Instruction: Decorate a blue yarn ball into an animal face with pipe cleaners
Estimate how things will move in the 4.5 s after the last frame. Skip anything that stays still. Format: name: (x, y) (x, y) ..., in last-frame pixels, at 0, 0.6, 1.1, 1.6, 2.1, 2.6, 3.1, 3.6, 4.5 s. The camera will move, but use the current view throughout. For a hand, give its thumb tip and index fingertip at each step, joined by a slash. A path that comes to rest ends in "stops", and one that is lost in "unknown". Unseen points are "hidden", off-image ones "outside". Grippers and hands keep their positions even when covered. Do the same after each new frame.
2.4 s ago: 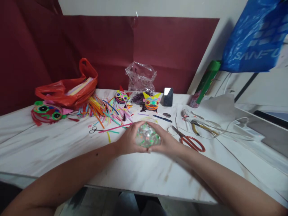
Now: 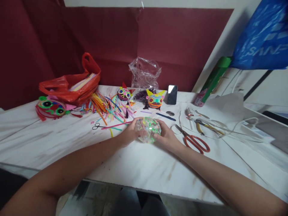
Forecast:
clear plastic half-sphere with green and multicolored bits: (153, 130) (153, 129) (155, 132) (156, 135) (156, 133) (157, 135) stops
clear plastic half-sphere: (142, 130) (143, 128) (143, 133) (144, 136) (143, 131) (143, 134) stops
left hand: (147, 132)/(144, 119) (149, 138)/(144, 117) (149, 148)/(147, 118) (150, 152)/(149, 121) stops
right hand: (153, 135)/(153, 121) (152, 139)/(153, 119) (153, 145)/(153, 118) (150, 151)/(153, 121) (152, 148)/(154, 119) (151, 150)/(153, 121) (151, 152)/(152, 121) (151, 149)/(152, 119) (150, 149)/(151, 122)

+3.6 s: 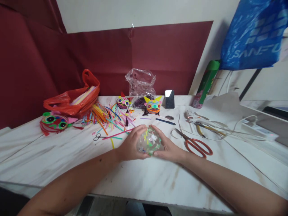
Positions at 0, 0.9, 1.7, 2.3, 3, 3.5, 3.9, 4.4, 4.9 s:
left hand: (149, 158)/(148, 129) (150, 159)/(148, 128) (151, 161)/(149, 129) (150, 162)/(148, 130) (150, 161)/(149, 130) (150, 161)/(147, 129) (150, 162)/(149, 130) (150, 160)/(150, 131) (149, 167)/(149, 131)

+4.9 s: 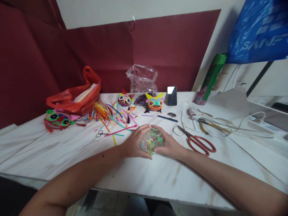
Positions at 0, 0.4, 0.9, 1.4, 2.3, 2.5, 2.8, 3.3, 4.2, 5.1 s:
clear plastic half-sphere with green and multicolored bits: (157, 139) (157, 139) (157, 139) (156, 137) (156, 137) (156, 137) (156, 136) (155, 136) (157, 134) (157, 133)
clear plastic half-sphere: (145, 142) (144, 139) (144, 140) (144, 138) (145, 138) (145, 138) (144, 137) (144, 137) (143, 135) (145, 134)
left hand: (150, 163)/(151, 128) (152, 157)/(149, 126) (152, 158)/(148, 126) (152, 157)/(148, 125) (152, 156)/(147, 124) (153, 156)/(146, 123) (153, 156)/(146, 123) (148, 137)/(146, 126) (148, 136)/(146, 125) (151, 148)/(145, 120)
right hand: (153, 151)/(151, 126) (153, 155)/(150, 126) (153, 155)/(150, 126) (152, 147)/(151, 125) (152, 151)/(151, 125) (152, 152)/(151, 125) (153, 149)/(152, 125) (155, 141)/(151, 125) (156, 136)/(154, 124) (155, 136)/(153, 124)

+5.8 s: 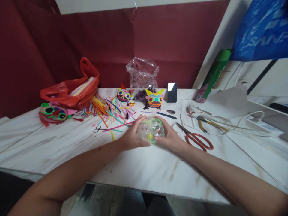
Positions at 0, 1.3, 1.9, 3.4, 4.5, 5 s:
left hand: (150, 144)/(145, 117) (150, 148)/(145, 118) (150, 147)/(144, 118) (150, 152)/(147, 121) (149, 150)/(148, 122) (149, 150)/(147, 123)
right hand: (153, 139)/(154, 117) (151, 143)/(153, 117) (153, 140)/(154, 117) (152, 137)/(153, 119) (151, 142)/(151, 120) (152, 141)/(151, 122)

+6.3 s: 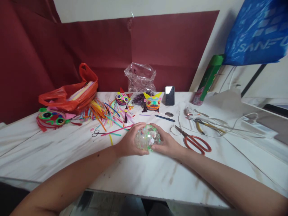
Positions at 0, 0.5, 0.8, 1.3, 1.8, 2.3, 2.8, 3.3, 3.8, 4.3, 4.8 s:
clear plastic half-sphere with green and multicolored bits: (154, 136) (154, 136) (154, 137) (152, 137) (152, 137) (152, 135) (149, 132) stops
clear plastic half-sphere: (141, 138) (141, 138) (142, 139) (141, 139) (140, 137) (141, 134) (140, 132) (143, 136) (145, 136) (146, 137) (147, 136)
left hand: (148, 155)/(146, 125) (148, 157)/(146, 126) (149, 155)/(146, 126) (149, 154)/(146, 125) (147, 153)/(145, 124) (148, 143)/(142, 123) (148, 141)/(140, 123) (144, 144)/(143, 121) (147, 149)/(141, 121) (146, 149)/(141, 121) (142, 133)/(142, 127)
right hand: (151, 148)/(149, 125) (151, 148)/(148, 126) (151, 148)/(148, 126) (150, 148)/(148, 125) (151, 152)/(150, 122) stops

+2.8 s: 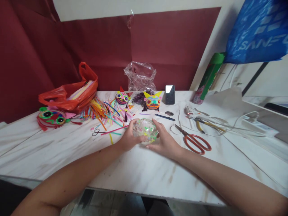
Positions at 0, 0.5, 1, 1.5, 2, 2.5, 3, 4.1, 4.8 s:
clear plastic half-sphere with green and multicolored bits: (149, 131) (151, 130) (148, 128) (148, 129) (149, 129) (148, 133) (148, 134) (145, 128) (149, 137)
clear plastic half-sphere: (140, 131) (143, 134) (145, 134) (146, 135) (147, 134) (146, 139) (146, 139) (137, 126) (146, 131)
left hand: (149, 140)/(140, 121) (144, 143)/(143, 119) (147, 147)/(141, 120) (146, 148)/(141, 120) (142, 132)/(142, 125) (143, 135)/(146, 136) (146, 153)/(145, 122) (130, 118)/(141, 119) (139, 126)/(149, 128)
right hand: (146, 146)/(151, 119) (149, 144)/(153, 119) (146, 146)/(152, 120) (147, 147)/(151, 120) (148, 143)/(151, 120) (147, 147)/(148, 124) (150, 149)/(149, 122) (149, 141)/(151, 118) (147, 148)/(150, 121)

